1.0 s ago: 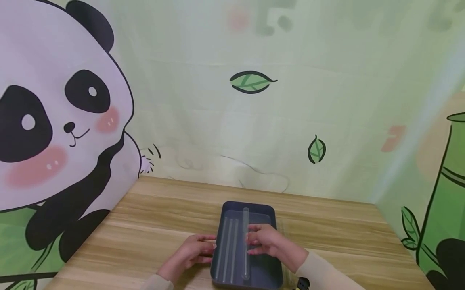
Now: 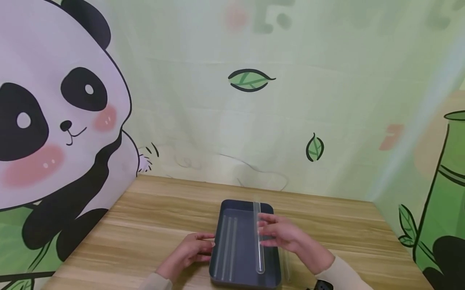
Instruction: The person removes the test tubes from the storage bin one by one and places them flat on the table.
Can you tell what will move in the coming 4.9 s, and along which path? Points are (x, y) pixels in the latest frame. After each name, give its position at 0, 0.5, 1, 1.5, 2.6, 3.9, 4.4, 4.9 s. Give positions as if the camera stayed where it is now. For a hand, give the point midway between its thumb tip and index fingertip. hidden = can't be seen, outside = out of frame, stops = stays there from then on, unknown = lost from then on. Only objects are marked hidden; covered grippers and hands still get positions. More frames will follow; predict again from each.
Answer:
clear glass test tube: (259, 236) (269, 235) (281, 235) (296, 235) (300, 244) (292, 251) stops
right hand: (254, 217) (264, 216) (275, 217) (288, 217) (292, 227) (286, 233) stops

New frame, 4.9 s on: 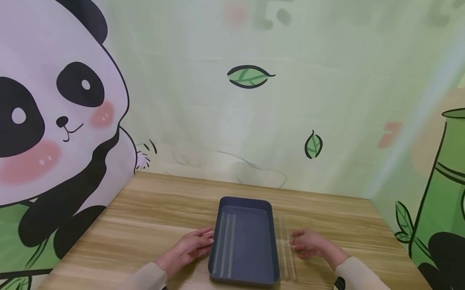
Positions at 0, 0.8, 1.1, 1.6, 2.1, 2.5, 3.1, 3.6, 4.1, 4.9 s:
right hand: (285, 231) (281, 218) (272, 216) (257, 212) (246, 217) (237, 220) (234, 221) (233, 224) (231, 226) (230, 228)

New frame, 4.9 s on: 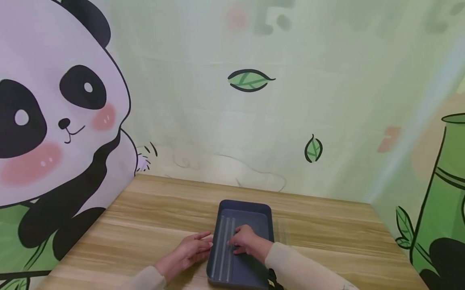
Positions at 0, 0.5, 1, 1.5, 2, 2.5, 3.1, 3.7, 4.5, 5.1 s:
clear glass test tube: (231, 249) (231, 248) (232, 247) (233, 244) (241, 239) (256, 242) (272, 245) (286, 248) (297, 245) (301, 244)
right hand: (229, 231) (230, 230) (230, 229) (232, 223) (238, 217) (251, 217) (267, 223) (280, 226) (290, 222) (292, 222)

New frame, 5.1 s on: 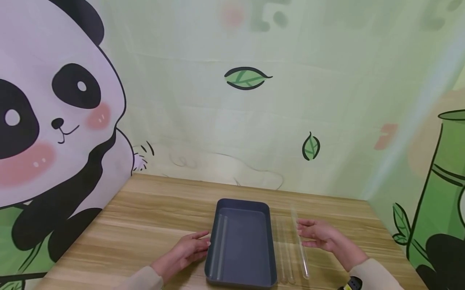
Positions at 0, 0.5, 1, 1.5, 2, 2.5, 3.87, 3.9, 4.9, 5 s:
clear glass test tube: (299, 242) (298, 245) (297, 247) (295, 249) stops
right hand: (290, 221) (289, 223) (288, 226) (287, 229) (286, 229) (285, 230) (287, 229) (287, 229) (295, 219) (294, 218)

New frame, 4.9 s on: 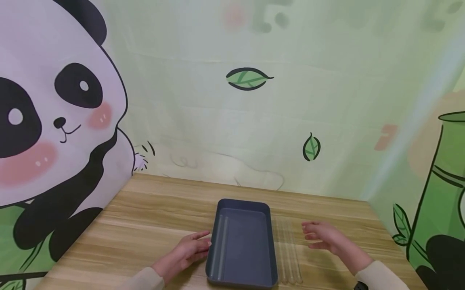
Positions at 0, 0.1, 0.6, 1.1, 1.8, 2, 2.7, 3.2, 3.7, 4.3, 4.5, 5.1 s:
right hand: (295, 219) (294, 218) (282, 215) (260, 221) (238, 220) (236, 220) (231, 223) (226, 227) (223, 229) stops

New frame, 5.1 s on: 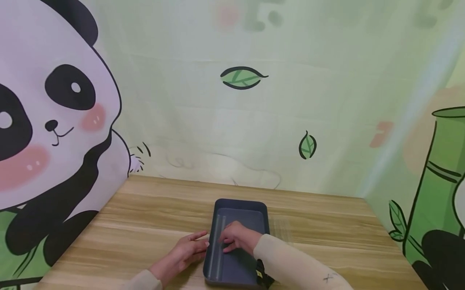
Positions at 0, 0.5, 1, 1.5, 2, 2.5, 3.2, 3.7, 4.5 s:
clear glass test tube: (220, 247) (221, 247) (224, 245) (226, 244) (230, 244) (236, 245) (253, 246) (273, 246) (310, 247)
right hand: (220, 229) (221, 228) (225, 224) (225, 222) (229, 221) (234, 220) (247, 221) (267, 222) (299, 221)

